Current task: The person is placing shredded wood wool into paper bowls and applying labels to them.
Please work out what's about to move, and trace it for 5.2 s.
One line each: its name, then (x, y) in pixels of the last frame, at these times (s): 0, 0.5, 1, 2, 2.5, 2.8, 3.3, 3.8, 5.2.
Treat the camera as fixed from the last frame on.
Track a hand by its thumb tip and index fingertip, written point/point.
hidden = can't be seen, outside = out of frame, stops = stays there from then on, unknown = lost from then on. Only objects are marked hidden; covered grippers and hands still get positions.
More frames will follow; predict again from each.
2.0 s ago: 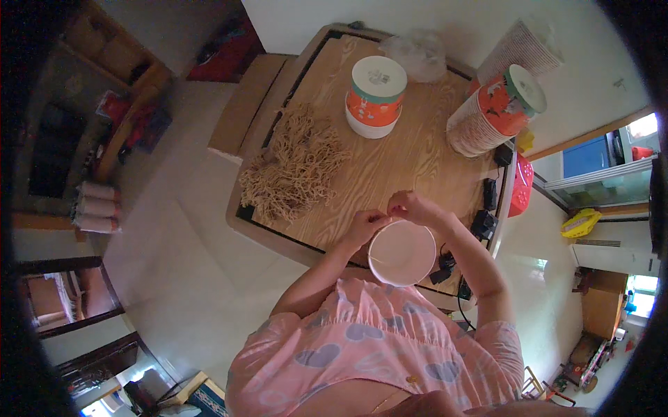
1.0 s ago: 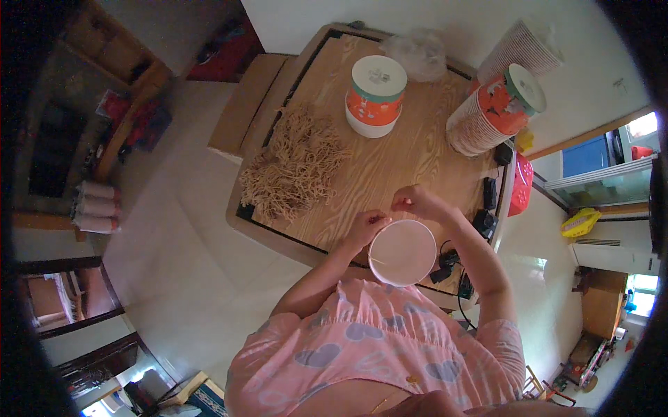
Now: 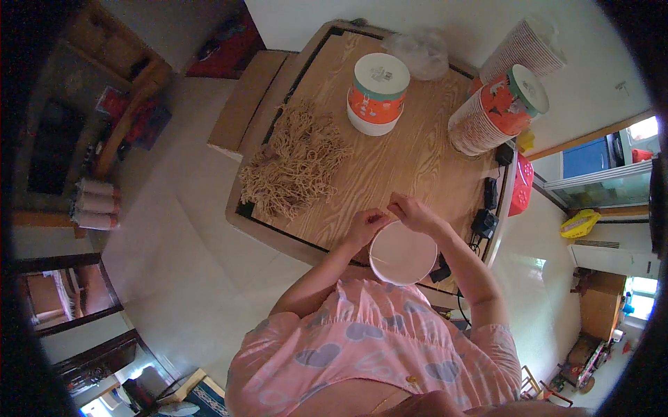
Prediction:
tan twine handle: (382, 259) (381, 219) (384, 218) (383, 217) (379, 216) stops
left hand: (389, 220)/(388, 220) (377, 229)/(379, 225) (381, 225)/(385, 218) (375, 214)/(378, 215) (370, 214)/(372, 213) (373, 216)/(374, 214) (373, 217)/(373, 211) (373, 218)/(372, 211) (369, 218)/(368, 215)
right hand: (390, 208)/(395, 207) (389, 211)/(392, 211) (390, 215)/(391, 215) (388, 218)/(389, 214) (389, 222)/(384, 214) (387, 216)/(385, 212) (383, 217)/(386, 215) stops

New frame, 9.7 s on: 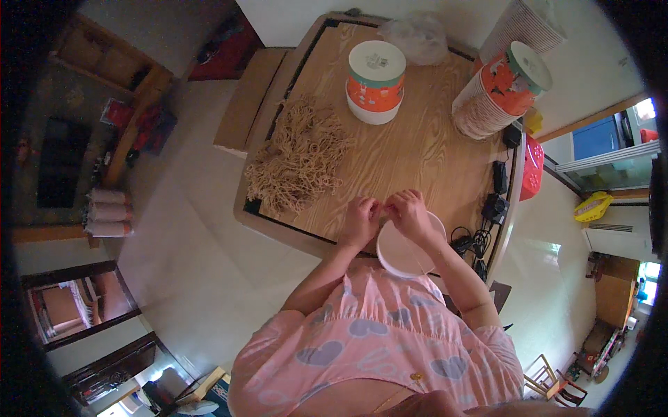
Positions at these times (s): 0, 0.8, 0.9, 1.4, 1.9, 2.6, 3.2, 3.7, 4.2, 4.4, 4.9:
orange paper bucket with green base: (409, 247) (405, 236) (406, 235) (406, 236) (406, 237) (402, 235) stops
tan twine handle: (383, 208) (390, 196) (391, 193) (386, 195) (395, 197) (391, 197) (393, 215) (396, 223) (394, 222) (394, 213) (398, 204)
left hand: (379, 206)/(377, 205) (389, 196)/(386, 194) (386, 190)/(385, 190) (378, 196)/(377, 193) (391, 198)/(387, 192) (387, 190)/(388, 193) (386, 190)/(386, 189) (389, 194)/(389, 195) (383, 202)/(384, 203) (380, 204)/(381, 203) (397, 191)/(398, 192)
right hand: (390, 208)/(392, 207) (397, 187)/(397, 186) (399, 186)/(397, 186) (396, 203)/(392, 194) (399, 191)/(401, 191) (396, 190)/(392, 184) (396, 190)/(394, 185) (396, 193)/(395, 188) (396, 196)/(397, 192) (399, 197)/(400, 193) (401, 193)/(404, 196)

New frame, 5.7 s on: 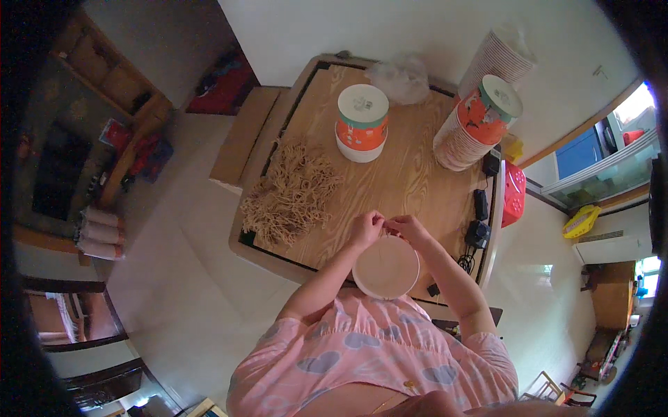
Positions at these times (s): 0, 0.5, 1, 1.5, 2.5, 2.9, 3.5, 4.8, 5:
tan twine handle: (384, 237) (383, 239) (383, 240) (384, 241) (386, 239) (387, 252) (390, 260) (391, 265) (391, 266)
left hand: (383, 219)/(381, 219) (382, 222)/(383, 219) (384, 218)/(385, 214) (386, 219)/(388, 214) (383, 231)/(383, 229) (381, 236)/(382, 238) (382, 243)/(381, 242) (386, 253)/(388, 244) (386, 256)/(389, 245)
right hand: (386, 223)/(387, 229) (388, 222)/(389, 227) (388, 223)/(387, 229) (388, 223)/(387, 228) (387, 232)/(388, 237) (390, 243)/(389, 244) (391, 251)/(390, 250) (396, 256)/(396, 254) (395, 254)/(397, 254)

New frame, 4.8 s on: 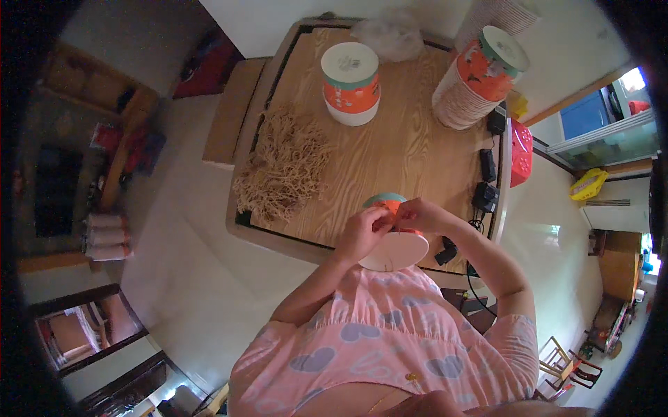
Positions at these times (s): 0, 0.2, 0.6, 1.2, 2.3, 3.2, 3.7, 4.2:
tan twine handle: (394, 237) (393, 237) (387, 243) (384, 244) (382, 245) stops
left hand: (387, 224)/(389, 213) (388, 227)/(390, 215) (391, 226)/(389, 220) (387, 225)/(385, 219) (381, 220)/(379, 217) (377, 219)/(376, 215) stops
right hand: (399, 226)/(399, 224) (397, 224)/(399, 223) (397, 230)/(399, 224) (398, 224)/(397, 221) (386, 227)/(390, 223) (388, 238)/(386, 216) (385, 226)/(386, 218) (383, 224)/(387, 223)

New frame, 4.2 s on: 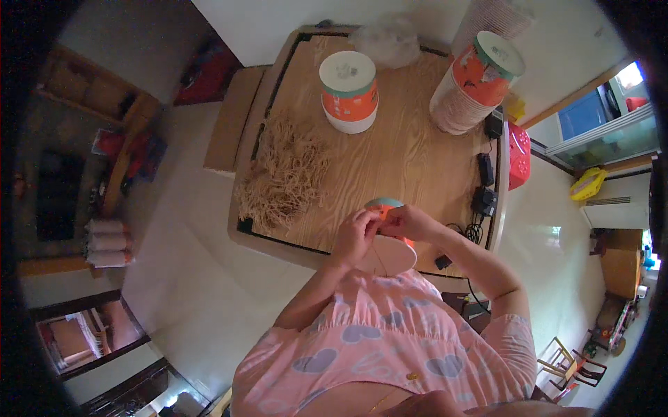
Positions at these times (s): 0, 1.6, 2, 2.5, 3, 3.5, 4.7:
orange paper bucket with green base: (385, 238) (391, 186) (388, 157) (392, 131) (445, 88) (533, 54) (502, 56)
left hand: (376, 223)/(376, 218) (363, 191)/(367, 201) (377, 200)/(376, 195) (349, 176)/(345, 168) (397, 159)/(398, 148) (522, 110)/(521, 104) (504, 106)/(505, 106)
right hand: (382, 230)/(387, 228) (417, 166)/(421, 159) (427, 164)/(433, 163) (424, 177)/(434, 176) (480, 142)/(491, 140) (562, 72)/(567, 68) (521, 56)/(525, 52)

